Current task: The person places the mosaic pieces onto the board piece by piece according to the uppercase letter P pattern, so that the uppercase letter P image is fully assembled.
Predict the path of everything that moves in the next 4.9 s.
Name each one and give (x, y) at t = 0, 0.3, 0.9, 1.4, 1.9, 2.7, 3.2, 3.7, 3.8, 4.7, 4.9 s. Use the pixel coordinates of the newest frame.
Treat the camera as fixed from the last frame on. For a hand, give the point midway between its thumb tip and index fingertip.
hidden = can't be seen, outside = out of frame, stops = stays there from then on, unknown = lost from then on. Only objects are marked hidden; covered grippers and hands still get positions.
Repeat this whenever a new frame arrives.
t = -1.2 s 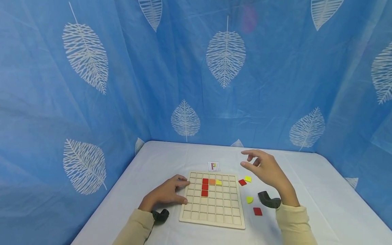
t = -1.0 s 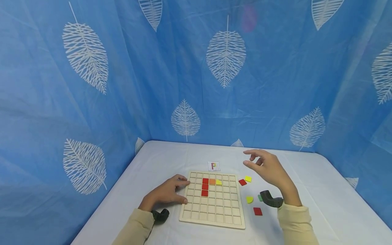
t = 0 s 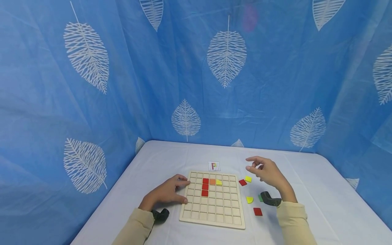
right hand: (248, 166) (247, 167) (246, 172) (246, 177) (245, 181) stops

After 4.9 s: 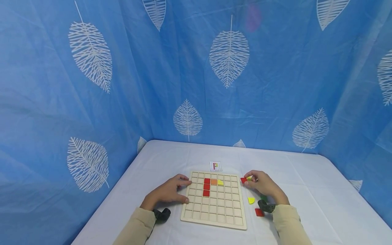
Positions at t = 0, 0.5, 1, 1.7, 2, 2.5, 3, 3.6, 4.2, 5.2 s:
red square tile: (244, 180) (244, 175) (244, 171) (239, 171) (233, 171) (224, 170) (218, 172) (211, 182) (207, 191) (207, 197)
right hand: (246, 182) (247, 177) (247, 174) (242, 173) (236, 173) (226, 172) (220, 175) (212, 185) (208, 193) (208, 200)

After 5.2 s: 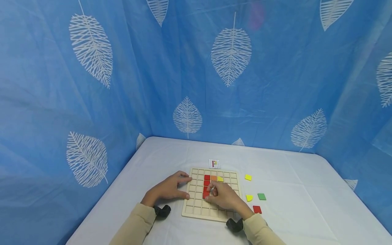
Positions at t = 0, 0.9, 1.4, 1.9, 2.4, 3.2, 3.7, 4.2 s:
right hand: (207, 197) (208, 198) (207, 199) (207, 199) (208, 199) (214, 194) (222, 184) (236, 178)

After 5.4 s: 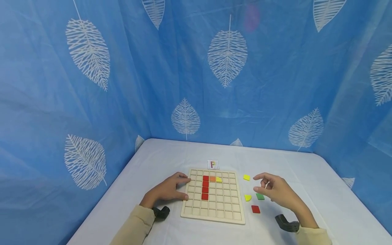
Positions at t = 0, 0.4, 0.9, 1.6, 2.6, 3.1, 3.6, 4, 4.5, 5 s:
right hand: (255, 185) (256, 190) (255, 196) (254, 206) (257, 213) stops

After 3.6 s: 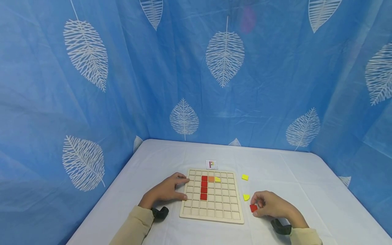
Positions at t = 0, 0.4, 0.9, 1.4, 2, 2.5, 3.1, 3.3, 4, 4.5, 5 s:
red square tile: (254, 208) (254, 208) (253, 208) (253, 206) (252, 198) (251, 187) (243, 173) (240, 170) (235, 168) (228, 170) (220, 173)
right hand: (255, 212) (254, 212) (255, 212) (254, 210) (253, 202) (251, 189) (244, 177) (241, 173) (235, 171) (228, 173) (221, 176)

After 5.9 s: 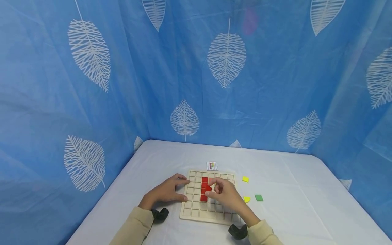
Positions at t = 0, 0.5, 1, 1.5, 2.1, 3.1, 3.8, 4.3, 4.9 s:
red square tile: (208, 189) (204, 198) (203, 202) (204, 204) stops
right hand: (208, 192) (203, 200) (202, 205) (203, 207) (203, 208) (203, 208) (203, 207) (204, 201) (210, 191)

